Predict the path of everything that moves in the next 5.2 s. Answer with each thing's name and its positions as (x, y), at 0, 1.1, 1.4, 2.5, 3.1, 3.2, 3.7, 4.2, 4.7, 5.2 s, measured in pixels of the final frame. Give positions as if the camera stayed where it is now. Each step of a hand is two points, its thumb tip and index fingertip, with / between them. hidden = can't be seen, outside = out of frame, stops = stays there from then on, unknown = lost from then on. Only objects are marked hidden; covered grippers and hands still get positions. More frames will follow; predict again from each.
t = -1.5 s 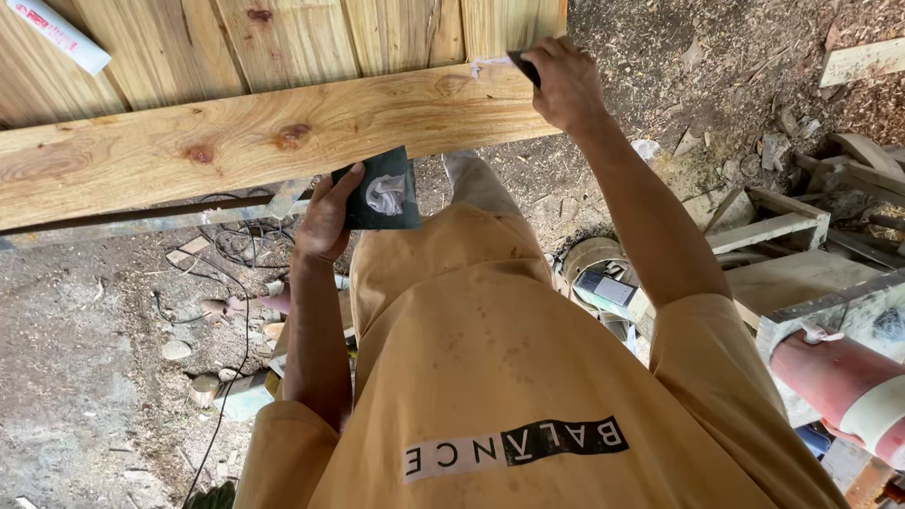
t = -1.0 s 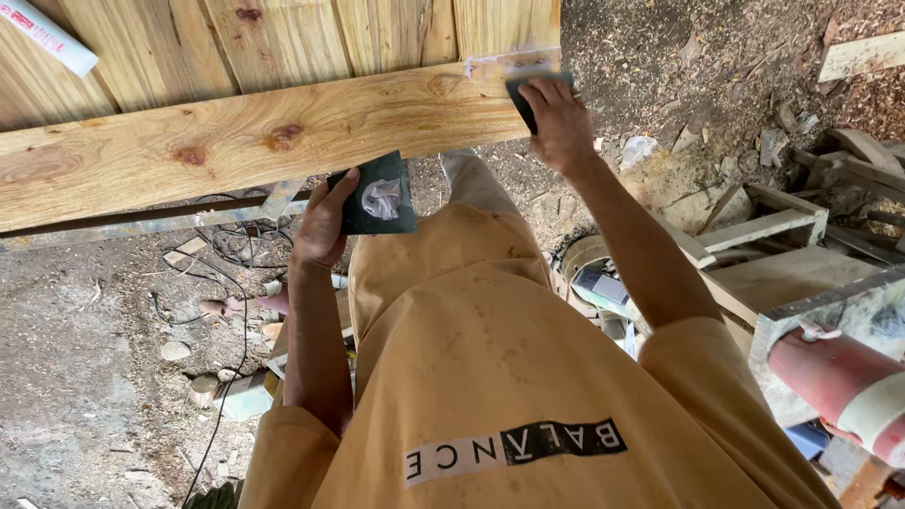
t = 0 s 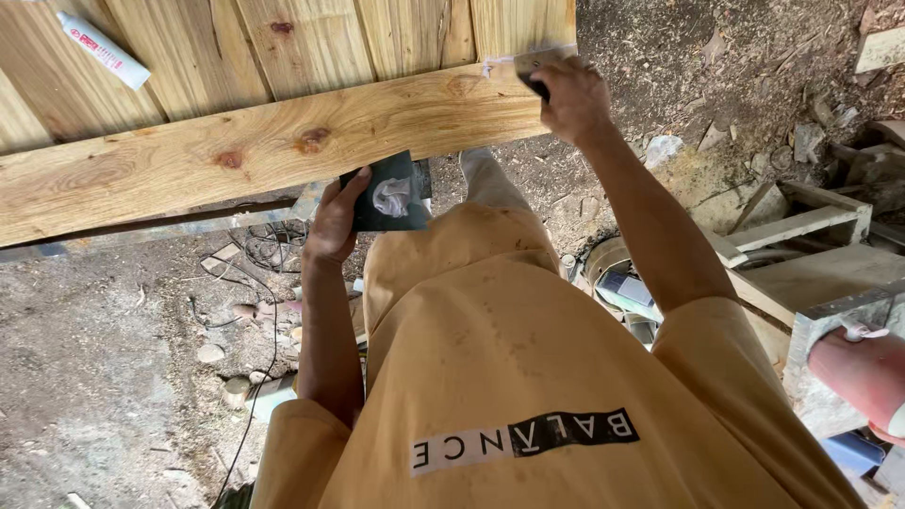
dark square plate with putty blob: (386, 195) (368, 207) (350, 204) (319, 281) (161, 321) (109, 317) (177, 351) (163, 349) (154, 360) (146, 358)
dark flat putty scraper: (536, 85) (503, 92) (472, 111) (421, 263) (221, 283) (283, 229) (347, 129) (254, 177) (258, 119) (266, 103)
left hand: (364, 176)/(377, 172) (341, 183)/(357, 184) (320, 187)/(340, 185) (276, 284)/(305, 266) (98, 305)/(144, 288) (54, 318)/(92, 295) (139, 343)/(164, 337) (126, 347)/(147, 338) (118, 352)/(141, 349) (113, 355)/(135, 350)
right hand: (553, 101)/(544, 80) (508, 105)/(517, 97) (481, 118)/(466, 106) (366, 206)/(391, 227) (268, 297)/(229, 314) (307, 236)/(280, 241) (356, 149)/(335, 130) (265, 194)/(232, 163) (269, 132)/(256, 115) (296, 141)/(287, 121)

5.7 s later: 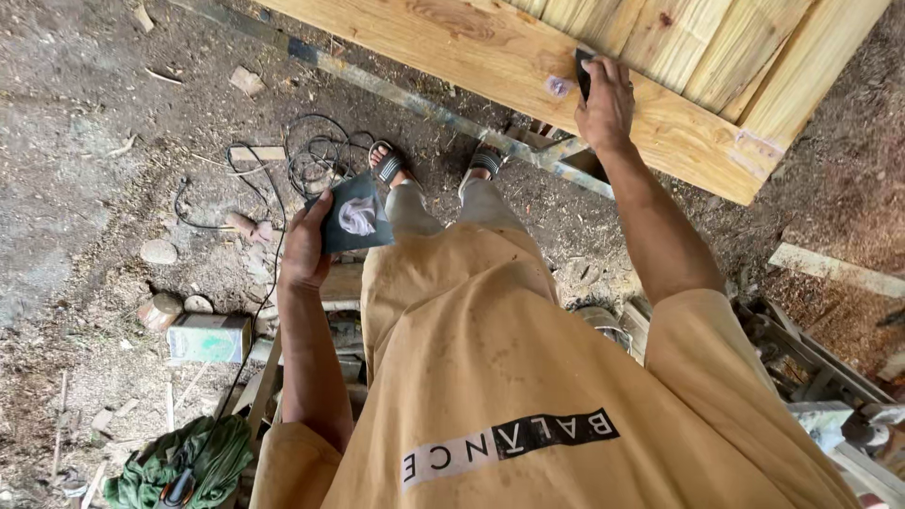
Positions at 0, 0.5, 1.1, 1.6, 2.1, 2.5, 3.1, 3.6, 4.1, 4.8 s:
dark square plate with putty blob: (353, 215) (352, 217) (343, 218) (349, 217) (365, 190) (272, 175) (40, 147) (121, 161) (111, 190) outside
dark flat putty scraper: (584, 73) (506, 9) (509, 10) outside (468, 19) (373, 31) outside outside outside outside
left hand: (323, 194)/(341, 198) (321, 196)/(338, 196) (310, 198)/(327, 198) (313, 195)/(333, 197) (323, 171)/(339, 169) (230, 157)/(255, 155) outside/(26, 129) (59, 132)/(101, 135) (52, 170)/(93, 168) outside
right hand: (586, 99)/(591, 62) (524, 23)/(510, 7) (521, 31)/(511, 6) outside (477, 23)/outside (397, 39)/(374, 34) outside outside outside outside

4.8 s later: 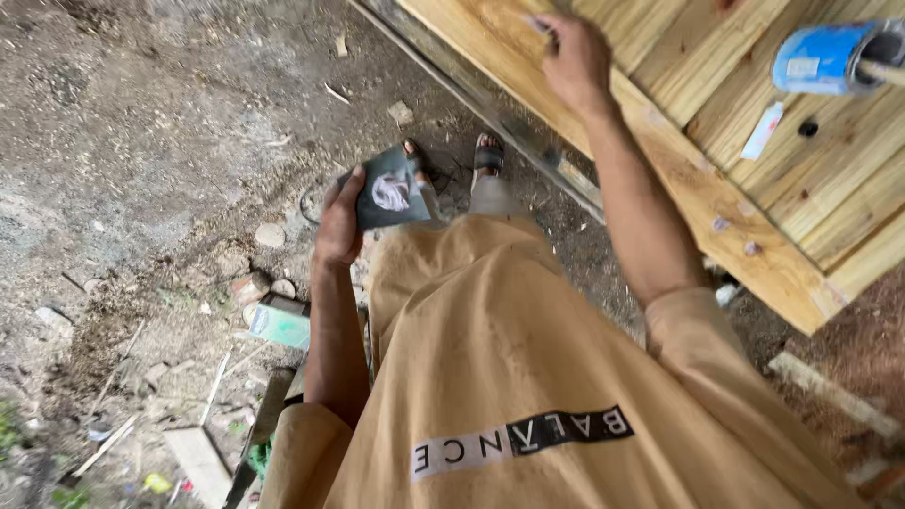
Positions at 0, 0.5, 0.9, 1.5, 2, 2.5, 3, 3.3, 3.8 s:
dark square plate with putty blob: (389, 191) (288, 76) outside (95, 17) outside outside outside outside outside
dark flat putty scraper: (546, 33) (345, 74) outside outside outside outside outside outside outside
left hand: (360, 171)/(377, 172) (209, 73)/(256, 55) outside outside outside outside outside outside outside
right hand: (554, 47)/(540, 29) (380, 102)/(331, 73) outside outside outside outside outside outside outside

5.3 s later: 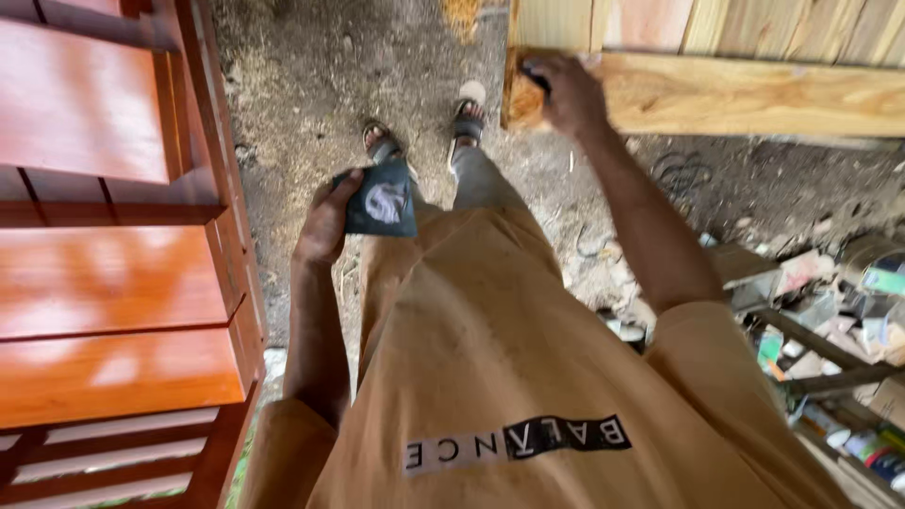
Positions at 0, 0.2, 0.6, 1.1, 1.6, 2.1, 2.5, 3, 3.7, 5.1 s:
dark square plate with putty blob: (380, 199) (388, 190) (436, 144) (458, 104) (365, 177) (376, 169) (397, 187) (406, 174) (413, 171) (489, 212)
dark flat putty scraper: (536, 78) (543, 96) (539, 124) (524, 133) (535, 66) (577, 78) (588, 94) (595, 79) (596, 73) (656, 1)
left hand: (356, 172)/(372, 175) (362, 160)/(378, 158) (412, 102)/(430, 112) (428, 59)/(446, 68) (334, 155)/(352, 155) (342, 145)/(359, 146) (370, 152)/(384, 156) (381, 145)/(395, 148) (389, 142)/(403, 149) (462, 210)/(468, 202)
right hand: (550, 92)/(530, 62) (557, 113)/(541, 75) (552, 130)/(531, 97) (547, 164)/(511, 137) (537, 100)/(535, 65) (576, 109)/(575, 63) (586, 114)/(586, 70) (590, 111)/(595, 58) (588, 112)/(589, 62) (671, 6)/outside

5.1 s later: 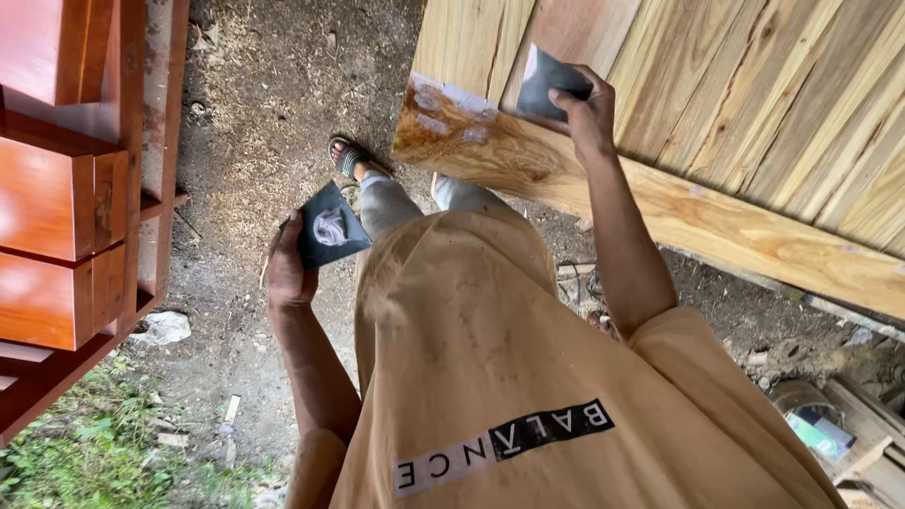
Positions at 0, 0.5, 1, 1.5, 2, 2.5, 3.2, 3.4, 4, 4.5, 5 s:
dark square plate with putty blob: (328, 226) (337, 241) (318, 245) (239, 146) outside outside outside outside outside outside outside
dark flat putty scraper: (550, 86) (548, 107) (538, 99) (455, 94) (363, 7) outside (485, 30) (509, 29) (479, 62) (464, 88) (460, 106)
left hand: (294, 213)/(311, 210) (302, 233)/(319, 226) (282, 233)/(301, 230) (208, 109)/(233, 117) outside outside outside outside outside outside outside
right hand: (562, 95)/(568, 69) (554, 111)/(543, 98) (541, 97)/(533, 78) (447, 103)/(459, 93) (373, 51)/outside (484, 6)/outside (481, 25)/(504, 22) (496, 40)/(505, 28) (459, 55)/(481, 50) (442, 79)/(473, 74) (442, 99)/(468, 90)

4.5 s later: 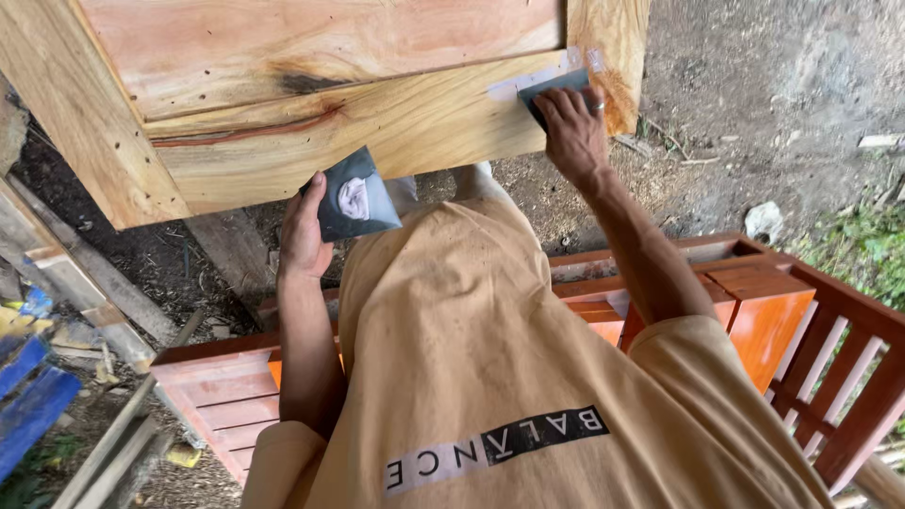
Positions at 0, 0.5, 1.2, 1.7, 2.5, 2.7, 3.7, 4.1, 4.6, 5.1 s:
dark square plate with putty blob: (353, 198) (370, 193) (268, 229) (198, 290) outside outside outside outside (3, 288) (20, 286)
dark flat putty scraper: (553, 98) (572, 94) (279, 227) (228, 227) (140, 282) (149, 85) outside (147, 154) (168, 138) (159, 170)
left hand: (312, 180)/(330, 170) (331, 174)/(345, 159) (215, 242)/(228, 219) (109, 255)/(146, 237) outside outside outside outside outside outside
right hand: (553, 121)/(537, 94) (573, 114)/(554, 93) (320, 242)/(269, 248) (207, 183)/(190, 180) (205, 245)/(175, 247) (195, 136)/(182, 130) (19, 336)/outside (166, 169)/(146, 148) (178, 156)/(164, 141) (169, 171)/(154, 157)

